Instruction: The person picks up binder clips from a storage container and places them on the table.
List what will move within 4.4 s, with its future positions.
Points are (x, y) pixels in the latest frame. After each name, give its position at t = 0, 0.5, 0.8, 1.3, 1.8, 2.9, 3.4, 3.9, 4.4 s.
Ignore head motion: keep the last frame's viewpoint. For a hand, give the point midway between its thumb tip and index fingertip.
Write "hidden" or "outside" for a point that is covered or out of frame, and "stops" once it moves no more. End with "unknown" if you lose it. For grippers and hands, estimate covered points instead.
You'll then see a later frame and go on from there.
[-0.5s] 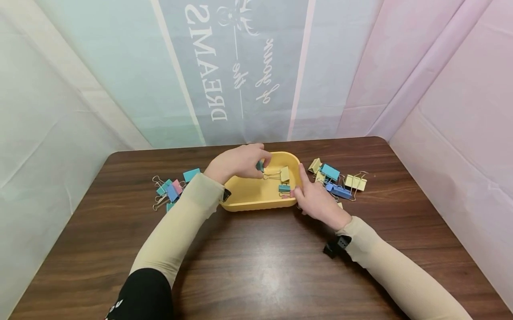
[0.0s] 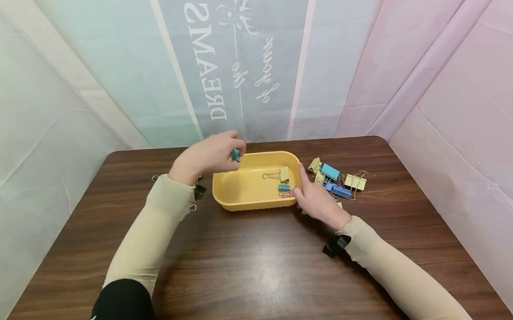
small teal binder clip: (236, 156) (213, 164) (200, 164) (181, 173) (181, 169) hidden hidden hidden (185, 173)
left hand: (239, 161) (217, 170) (204, 171) (186, 180) (186, 174) (190, 172) (212, 162) (248, 152) (279, 162)

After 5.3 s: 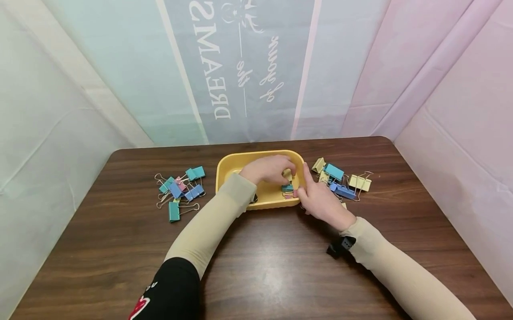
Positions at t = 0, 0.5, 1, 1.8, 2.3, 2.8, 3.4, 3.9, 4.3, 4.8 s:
yellow binder clip: (287, 173) (287, 169) (268, 155) (209, 175) (201, 200) (202, 204) stops
left hand: (294, 180) (295, 174) (275, 158) (214, 178) (206, 205) (206, 207) (215, 181) (262, 181) (283, 186) (294, 192)

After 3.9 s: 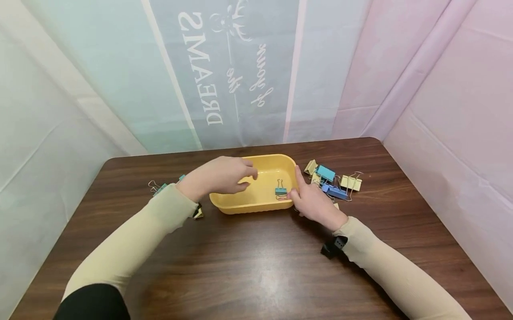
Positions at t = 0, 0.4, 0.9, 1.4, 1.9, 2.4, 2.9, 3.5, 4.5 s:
small teal binder clip: (281, 191) (281, 191) (283, 190) (282, 190) (279, 187) (266, 172) (217, 178) (182, 208) (179, 219)
left hand: (254, 184) (275, 188) (286, 194) (285, 194) (281, 190) (267, 178) (217, 183) (183, 212) (189, 207)

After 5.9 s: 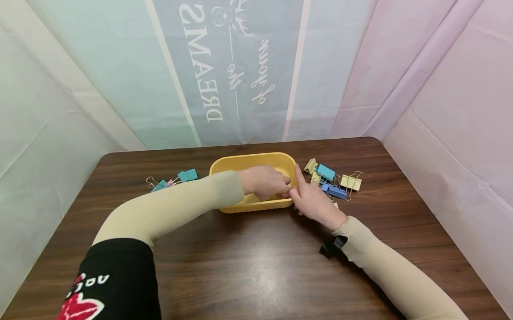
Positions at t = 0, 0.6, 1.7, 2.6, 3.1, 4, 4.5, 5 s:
small pink binder clip: (285, 195) hidden (269, 185) (238, 171) (186, 183) (183, 201) stops
left hand: (285, 195) (284, 196) (273, 187) (236, 176) (187, 190) (188, 199) (218, 180) (266, 179)

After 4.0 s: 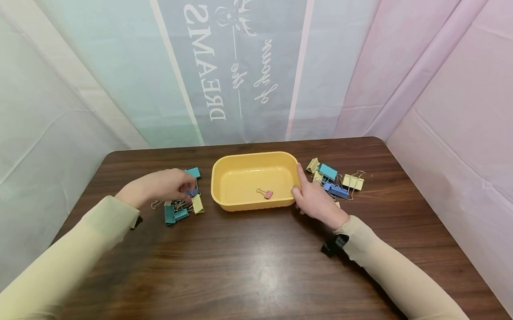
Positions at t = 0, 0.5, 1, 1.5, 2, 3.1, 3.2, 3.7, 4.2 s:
small pink binder clip: (268, 194) (268, 194) (268, 194) (268, 194) (268, 193) (232, 165) (221, 167) (184, 186) (181, 196)
left hand: (191, 197) (221, 179) (269, 177) (277, 193) (273, 194) (234, 171) (223, 172) (186, 192) (182, 202)

